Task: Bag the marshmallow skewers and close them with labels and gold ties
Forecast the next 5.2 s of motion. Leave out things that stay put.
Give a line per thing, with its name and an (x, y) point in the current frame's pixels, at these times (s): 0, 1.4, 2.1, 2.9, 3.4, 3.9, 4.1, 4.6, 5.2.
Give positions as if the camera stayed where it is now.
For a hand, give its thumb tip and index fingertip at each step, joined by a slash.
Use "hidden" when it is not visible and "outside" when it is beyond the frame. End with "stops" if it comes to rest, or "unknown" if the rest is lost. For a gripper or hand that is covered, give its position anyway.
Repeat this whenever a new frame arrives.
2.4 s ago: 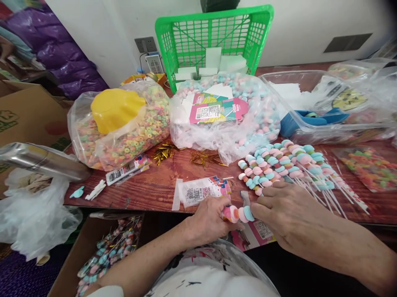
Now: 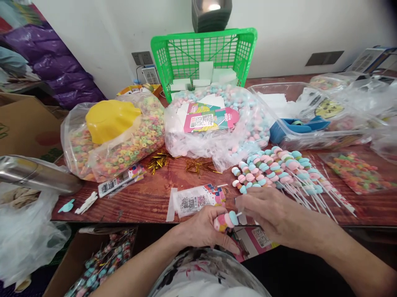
marshmallow skewer: (223, 222) (231, 233) (225, 223) (208, 227) (195, 222) (195, 237) (187, 245) (178, 243) (202, 239)
printed clear candy sleeve: (220, 223) (226, 237) (221, 224) (206, 230) (193, 227) (194, 242) (186, 249) (176, 246) (202, 240)
left hand: (245, 260)/(240, 234) (233, 272)/(233, 257) (245, 253)/(242, 238) (221, 200)/(225, 223) (195, 196)/(199, 182) (189, 212)/(204, 199) (192, 218)/(200, 231) (196, 221)/(192, 234) (207, 240)/(203, 247)
right hand: (259, 210)/(240, 215) (253, 209)/(239, 219) (252, 217)/(225, 203) (227, 198)/(224, 208) (201, 205)/(197, 206) (201, 218)/(196, 218) (199, 217)/(196, 223) (205, 217)/(192, 215) (213, 230)/(213, 236)

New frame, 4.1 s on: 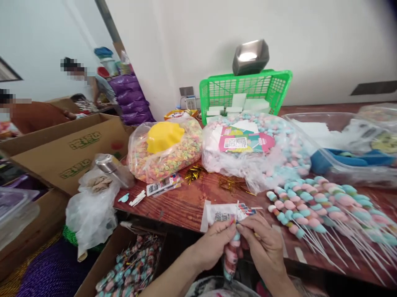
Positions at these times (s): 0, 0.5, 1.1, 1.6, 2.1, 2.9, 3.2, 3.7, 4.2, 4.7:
marshmallow skewer: (232, 250) (223, 246) (243, 254) (226, 241) (232, 231) (214, 209) (221, 213) (230, 213) (239, 236) (231, 245)
printed clear candy sleeve: (231, 254) (222, 248) (243, 255) (225, 242) (232, 232) (213, 212) (220, 215) (229, 214) (238, 237) (229, 244)
gold twist tie: hidden hidden hidden hidden hidden hidden (232, 197) (247, 215) (254, 226) (248, 218)
left hand: (239, 226)/(242, 244) (241, 230)/(234, 244) (249, 255)/(243, 262) (251, 234)/(241, 243) (245, 236)/(244, 244) (222, 195)/(220, 203) (233, 198)/(232, 205) (239, 202)/(239, 210) (257, 232)/(251, 238) (255, 269)/(251, 264)
right hand: (244, 226)/(240, 232) (249, 229)/(236, 223) (253, 248)/(253, 255) (254, 231)/(249, 231) (247, 229)/(250, 244) (257, 190)/(253, 193) (243, 199)/(232, 194) (250, 209)/(246, 194) (256, 230)/(258, 240) (258, 257)/(254, 263)

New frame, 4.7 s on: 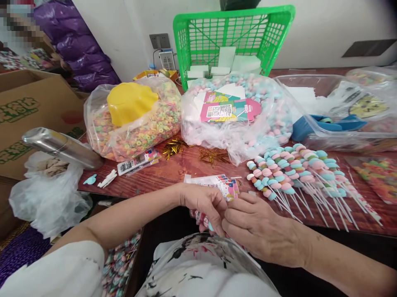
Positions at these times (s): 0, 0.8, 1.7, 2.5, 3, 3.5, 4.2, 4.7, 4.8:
marshmallow skewer: (203, 220) (218, 159) (115, 232) hidden hidden hidden hidden hidden hidden
printed clear candy sleeve: (202, 219) (218, 159) (115, 232) hidden hidden hidden hidden hidden hidden
gold twist tie: (223, 191) (215, 181) (126, 223) hidden hidden hidden hidden hidden hidden
marshmallow skewer: hidden hidden hidden hidden hidden (275, 197) (271, 200) (252, 195) (248, 194)
left hand: (225, 244)/(223, 235) (194, 169)/(196, 167) (124, 231)/(122, 237) (213, 187)/(221, 191) (213, 185)/(219, 188) (215, 188)/(217, 192) (216, 187)/(220, 190) (217, 184)/(219, 185) (217, 185)/(219, 186)
right hand: (230, 229)/(225, 233) (215, 189)/(213, 196) (191, 206)/(181, 203) (330, 197)/(320, 192) (339, 173)/(335, 180) (310, 205)/(305, 211) (312, 213)/(300, 216) (295, 215)/(287, 209) (287, 213)/(279, 207)

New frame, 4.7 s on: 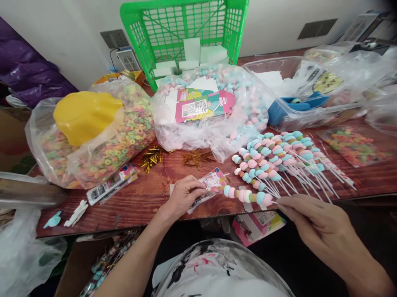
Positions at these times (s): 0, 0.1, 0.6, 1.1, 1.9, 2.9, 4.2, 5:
marshmallow skewer: (242, 196) (237, 195) (231, 196) (228, 195) (220, 216) (213, 215) (177, 206) (156, 223)
printed clear candy sleeve: (203, 188) (203, 189) (209, 187) (211, 190) (218, 216) (213, 219) (178, 205) (155, 226)
left hand: (206, 190)/(207, 191) (206, 191)/(207, 192) (207, 193)/(211, 195) (219, 209)/(223, 186) (221, 222)/(240, 185) (212, 193)/(219, 182) (186, 207)/(192, 212) (167, 203)/(169, 216)
right hand: (286, 209)/(277, 203) (278, 207)/(269, 203) (267, 203)/(255, 201) (271, 208)/(255, 201) (237, 216)/(229, 219) (218, 199)/(212, 200) (195, 195)/(197, 205) (193, 156)/(194, 161)

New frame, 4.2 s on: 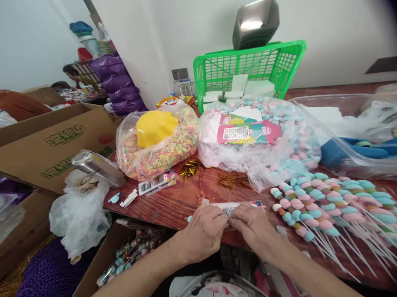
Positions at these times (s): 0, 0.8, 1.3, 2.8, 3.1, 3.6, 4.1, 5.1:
marshmallow skewer: (214, 219) (193, 229) (201, 230) (222, 221) (239, 229) (227, 264) (254, 211) (184, 254)
printed clear candy sleeve: (214, 219) (191, 231) (200, 232) (221, 222) (239, 229) (225, 262) (254, 211) (185, 254)
gold twist tie: hidden hidden (229, 178) (236, 214) (251, 227) (258, 259) hidden hidden
left hand: (223, 223)/(227, 231) (205, 213)/(204, 227) (214, 208)/(215, 218) (233, 211)/(232, 222) (252, 229)/(247, 239) (253, 288)/(252, 286) (249, 226)/(273, 207) (189, 256)/(193, 265)
right hand: (233, 215)/(232, 226) (230, 176)/(229, 181) (235, 178)/(231, 181) (241, 217)/(238, 209) (249, 229)/(252, 237) (273, 284)/(254, 282) (268, 220)/(259, 219) (211, 265)/(206, 264)

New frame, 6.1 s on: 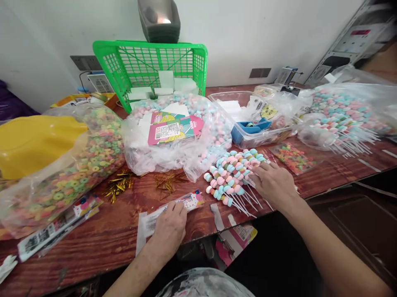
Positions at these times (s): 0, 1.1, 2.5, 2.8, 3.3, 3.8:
marshmallow skewer: hidden (229, 207) (223, 214) (221, 207) (218, 216) (218, 221)
left hand: (176, 217)/(184, 216) (181, 213)/(184, 217) (182, 219)/(186, 222) (183, 217)/(185, 219) (183, 219)/(185, 220) (184, 221)/(184, 224)
right hand: (254, 173)/(255, 173) (264, 198)/(254, 205) (244, 207)/(243, 215) (248, 214)/(244, 214) (244, 225)/(239, 224) (247, 232)/(239, 227)

